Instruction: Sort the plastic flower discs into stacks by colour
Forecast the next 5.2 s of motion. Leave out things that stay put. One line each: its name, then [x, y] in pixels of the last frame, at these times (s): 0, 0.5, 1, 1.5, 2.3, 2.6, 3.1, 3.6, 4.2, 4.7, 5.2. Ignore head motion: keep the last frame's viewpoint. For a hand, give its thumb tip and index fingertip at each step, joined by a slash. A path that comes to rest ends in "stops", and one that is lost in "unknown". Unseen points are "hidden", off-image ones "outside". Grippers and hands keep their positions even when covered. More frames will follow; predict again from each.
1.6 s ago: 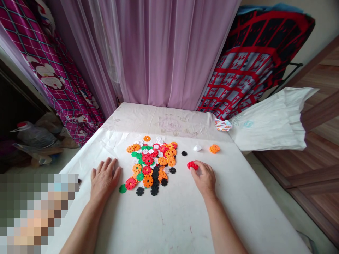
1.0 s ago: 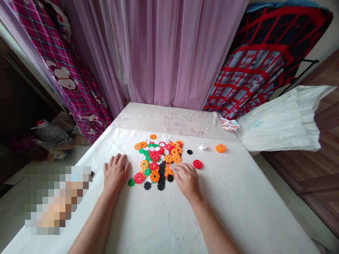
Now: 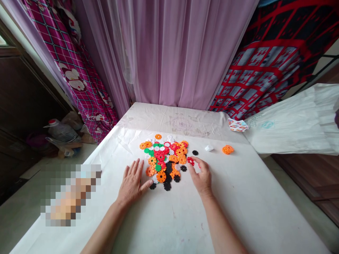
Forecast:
red flower disc: [191, 161] [206, 165] [204, 164] hidden hidden hidden hidden hidden hidden hidden hidden
red flower disc: hidden hidden hidden hidden [162, 165] [169, 165] [205, 164] stops
left hand: [150, 180]/[143, 161] [156, 170]/[152, 157] [135, 160]/[135, 153] [147, 167]/[150, 158] [152, 170]/[154, 163] [154, 172]/[154, 163] [150, 169]/[151, 162] [141, 163]/[144, 159] stops
right hand: [190, 164]/[191, 158] [206, 166]/[206, 162] [205, 166]/[204, 162] [152, 177]/[150, 170] [161, 166]/[161, 162] [169, 168]/[169, 162] [207, 165]/[210, 164] [205, 166]/[206, 163] [168, 160]/[169, 151] [181, 165]/[177, 163] [172, 161]/[171, 156]

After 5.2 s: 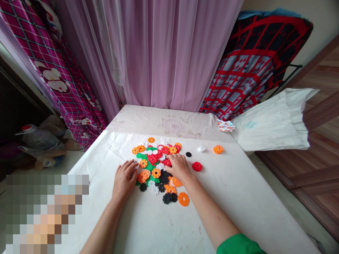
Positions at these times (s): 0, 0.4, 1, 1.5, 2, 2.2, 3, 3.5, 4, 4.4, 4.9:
stack of red flower discs: [197, 167] [197, 167] [197, 167] [197, 167] [197, 167] [197, 167] [197, 167] [197, 166] [210, 155] [211, 156] [211, 153]
red flower disc: [167, 162] [198, 163] [198, 165] [196, 166] [196, 166] [196, 166] hidden hidden hidden hidden hidden
red flower disc: hidden [177, 148] [177, 148] [177, 148] [180, 149] [193, 152] [198, 165] hidden hidden hidden hidden
right hand: [166, 165]/[166, 160] [197, 165]/[198, 159] [199, 166]/[199, 159] [186, 152]/[180, 146] [180, 152]/[177, 147] [193, 156]/[189, 151] [199, 170]/[192, 159] [198, 170]/[192, 164] [210, 157]/[209, 155] [219, 164]/[217, 159] [215, 161]/[209, 159]

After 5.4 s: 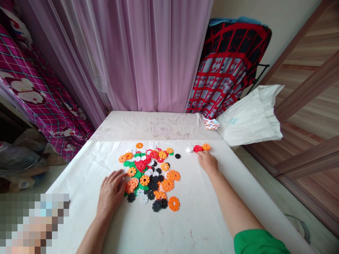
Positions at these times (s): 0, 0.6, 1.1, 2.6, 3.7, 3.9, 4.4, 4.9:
orange flower disc: [174, 204] [174, 204] hidden [172, 181] [187, 168] stops
left hand: [123, 180]/[126, 175] [124, 180]/[127, 174] [159, 205]/[147, 177] [126, 181]/[127, 174] [147, 162]/[144, 154] [153, 175]/[153, 162] [165, 187]/[165, 173] [148, 172]/[148, 163]
right hand: [200, 156]/[196, 154] [189, 178]/[185, 176] [164, 192]/[165, 171] [172, 180]/[171, 176] [166, 174]/[165, 165] [166, 175]/[164, 167] [171, 173]/[167, 165] [171, 173]/[169, 165]

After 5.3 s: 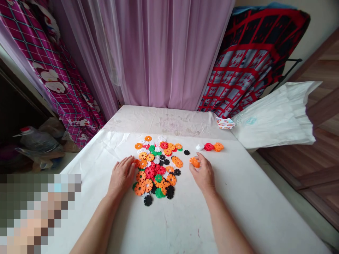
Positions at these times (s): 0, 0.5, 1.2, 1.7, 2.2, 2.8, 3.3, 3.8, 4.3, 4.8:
orange flower disc: [179, 164] [179, 164] [179, 164] [179, 164] [179, 164] [179, 164] [179, 164] [179, 164] [180, 162] [198, 161]
black flower disc: [177, 172] [177, 172] [177, 172] [177, 172] [178, 171] [189, 151] stops
left hand: [133, 164]/[135, 158] [126, 159]/[127, 155] stops
right hand: [192, 163]/[196, 154] [195, 163]/[199, 153] [195, 163]/[197, 155] [189, 166]/[187, 165] [180, 173]/[179, 171] [189, 152]/[193, 150] [187, 153]/[190, 150] [189, 159]/[189, 159] [180, 163]/[182, 159] [196, 163]/[197, 160]

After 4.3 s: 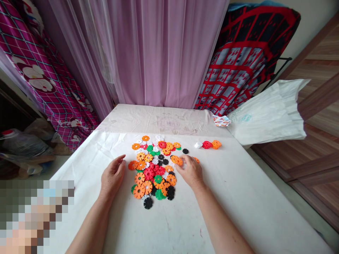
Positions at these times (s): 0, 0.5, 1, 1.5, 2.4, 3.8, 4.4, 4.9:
orange flower disc: [179, 162] [196, 160] [195, 159] hidden hidden hidden hidden hidden
orange flower disc: [174, 159] [174, 159] [174, 159] [175, 159] [196, 159] hidden hidden [195, 161]
black flower disc: hidden hidden hidden hidden [172, 157] [186, 151] stops
left hand: [123, 162]/[124, 157] [123, 162]/[124, 157] [123, 162]/[124, 157] [124, 162]/[125, 157] [123, 162]/[124, 157] [124, 162]/[125, 157] [124, 162]/[125, 157] [152, 191]/[147, 162]
right hand: [179, 163]/[180, 158] [195, 162]/[196, 158] [194, 161]/[194, 158] [174, 162]/[175, 158] [196, 162]/[198, 152] [185, 152]/[186, 146] [187, 150]/[186, 145] [154, 189]/[157, 161]

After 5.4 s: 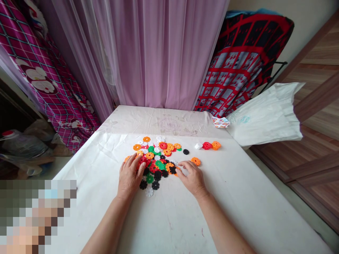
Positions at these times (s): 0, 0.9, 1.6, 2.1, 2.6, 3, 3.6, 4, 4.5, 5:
black flower disc: hidden [181, 170] [191, 156] [187, 150] [187, 150] [187, 150] hidden hidden hidden hidden
black flower disc: hidden [178, 163] [178, 163] [178, 163] [178, 163] [177, 162] [187, 149] stops
orange flower disc: [170, 167] [170, 167] [170, 167] [170, 167] [170, 167] [170, 167] [170, 167] [170, 167] [171, 165] [199, 159]
left hand: [144, 162]/[142, 156] [127, 158]/[129, 154] [129, 159]/[129, 153] stops
right hand: [179, 168]/[178, 165] [182, 168]/[181, 169] [191, 160]/[193, 152] [187, 152]/[188, 145] [183, 165]/[178, 160] [179, 166]/[176, 160] [188, 151]/[188, 145] [190, 153]/[187, 150] [170, 168]/[167, 161] [199, 162]/[199, 152]

